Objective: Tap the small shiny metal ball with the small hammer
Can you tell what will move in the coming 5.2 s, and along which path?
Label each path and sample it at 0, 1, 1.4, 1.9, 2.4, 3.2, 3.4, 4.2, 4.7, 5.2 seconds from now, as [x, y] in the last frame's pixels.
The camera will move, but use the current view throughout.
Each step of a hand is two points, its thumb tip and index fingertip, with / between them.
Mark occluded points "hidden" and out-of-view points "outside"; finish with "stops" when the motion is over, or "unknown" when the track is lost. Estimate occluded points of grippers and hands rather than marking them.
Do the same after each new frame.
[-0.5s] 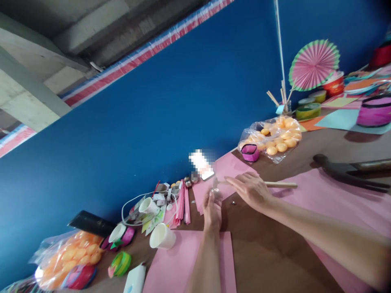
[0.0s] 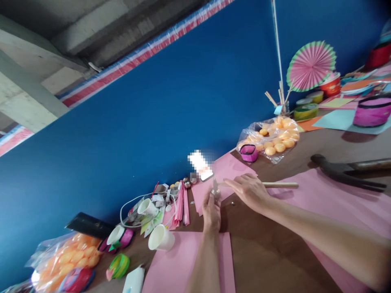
left hand: [213, 193]/[211, 187] [219, 194]/[210, 186] [219, 194]/[211, 185] [213, 193]/[210, 187] [209, 192]/[212, 188] [205, 192]/[214, 190] [207, 192]/[213, 190] [211, 193]/[213, 186] [218, 193]/[219, 189] [221, 193]/[219, 189]

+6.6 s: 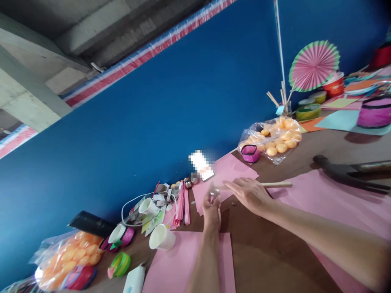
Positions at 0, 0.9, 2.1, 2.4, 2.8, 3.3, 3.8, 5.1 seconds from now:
left hand: [221, 195]/[215, 186] [215, 193]/[213, 191] [211, 193]/[213, 190] [214, 193]/[213, 189] [213, 193]/[212, 189] [213, 193]/[210, 189] [214, 193]/[212, 189] [210, 192]/[212, 191]

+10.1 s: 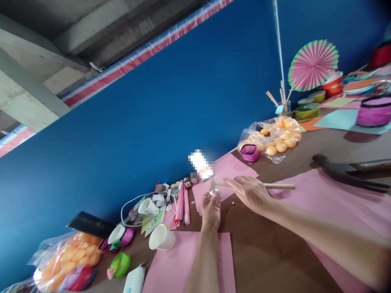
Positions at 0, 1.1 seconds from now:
left hand: [215, 194]/[212, 191] [208, 192]/[211, 191]

